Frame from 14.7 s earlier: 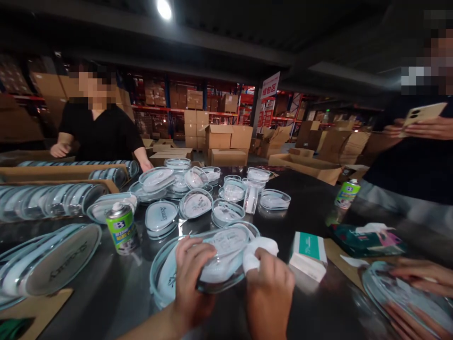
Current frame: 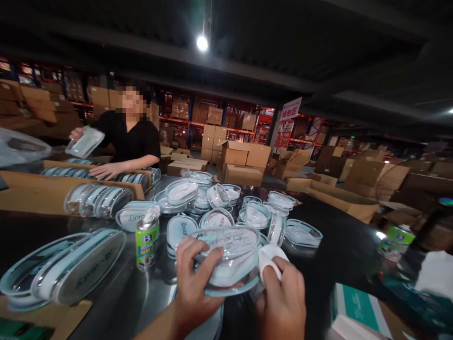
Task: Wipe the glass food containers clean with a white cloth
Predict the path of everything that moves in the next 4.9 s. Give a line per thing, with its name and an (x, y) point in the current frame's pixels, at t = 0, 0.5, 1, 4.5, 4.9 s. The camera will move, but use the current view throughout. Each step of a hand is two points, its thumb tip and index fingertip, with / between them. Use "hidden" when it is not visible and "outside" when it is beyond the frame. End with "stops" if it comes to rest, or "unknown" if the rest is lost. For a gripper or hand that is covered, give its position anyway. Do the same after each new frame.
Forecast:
white cloth: (271, 261) (258, 267) (245, 276) outside outside
clear oval container with light blue trim: (226, 260) (225, 258) (225, 258) (137, 283) (137, 283)
left hand: (231, 272)/(220, 251) (229, 269)/(221, 252) (222, 265)/(222, 253) unknown
right hand: (263, 286)/(253, 274) (255, 290)/(244, 280) (244, 296)/(233, 291) (259, 338)/outside (263, 339)/(250, 337)

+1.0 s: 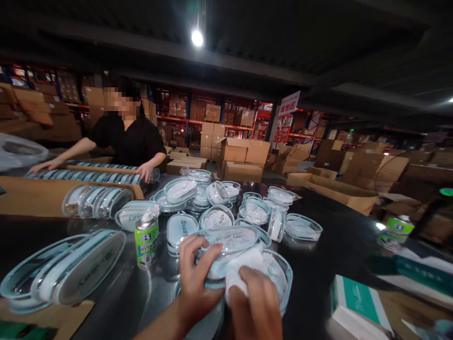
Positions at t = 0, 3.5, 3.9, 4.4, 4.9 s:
white cloth: (244, 270) (244, 337) (248, 334) outside outside
clear oval container with light blue trim: (225, 253) (139, 280) stops
right hand: (243, 290)/(233, 286) (259, 331)/outside (263, 331)/(251, 330) (271, 322)/(259, 318) (270, 322)/(260, 314)

